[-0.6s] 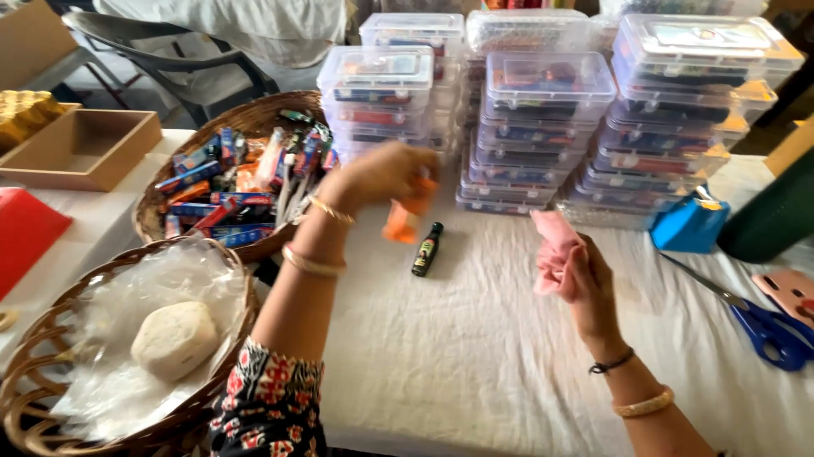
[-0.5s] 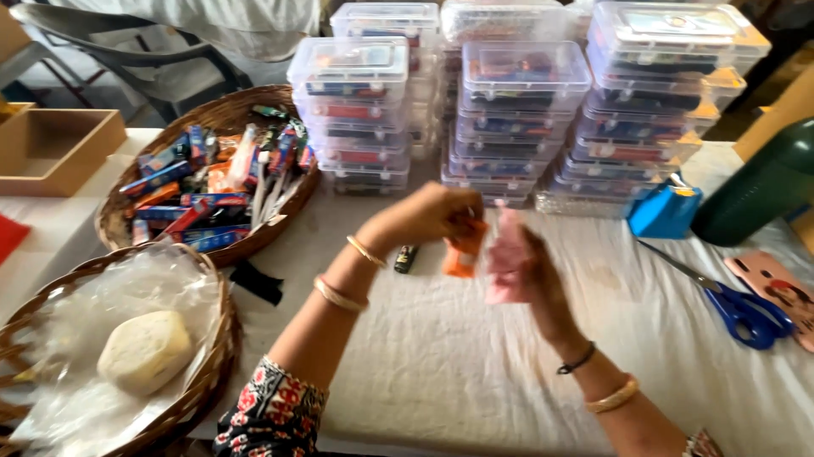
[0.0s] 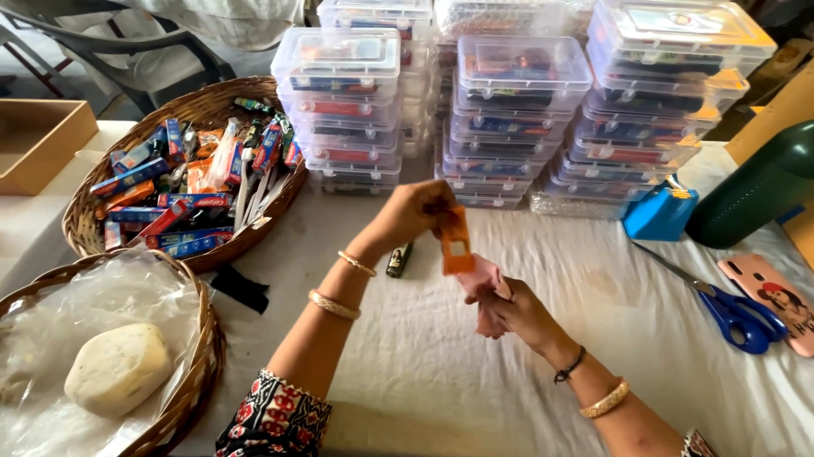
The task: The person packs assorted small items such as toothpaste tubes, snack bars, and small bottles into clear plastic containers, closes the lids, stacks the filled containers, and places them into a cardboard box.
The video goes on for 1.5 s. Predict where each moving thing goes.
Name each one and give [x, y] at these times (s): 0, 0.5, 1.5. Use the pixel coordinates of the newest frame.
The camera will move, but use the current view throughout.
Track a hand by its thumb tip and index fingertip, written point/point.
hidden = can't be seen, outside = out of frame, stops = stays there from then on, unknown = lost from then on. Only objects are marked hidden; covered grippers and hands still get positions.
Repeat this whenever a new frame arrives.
small orange packet: [454, 241] [368, 248] [372, 246]
pink cloth: [486, 292] [499, 276] [500, 285]
left hand: [456, 218]/[454, 210] [362, 263]/[365, 245] [269, 151]/[263, 142]
right hand: [480, 293]/[471, 300] [502, 270]/[491, 276] [498, 276]/[489, 282]

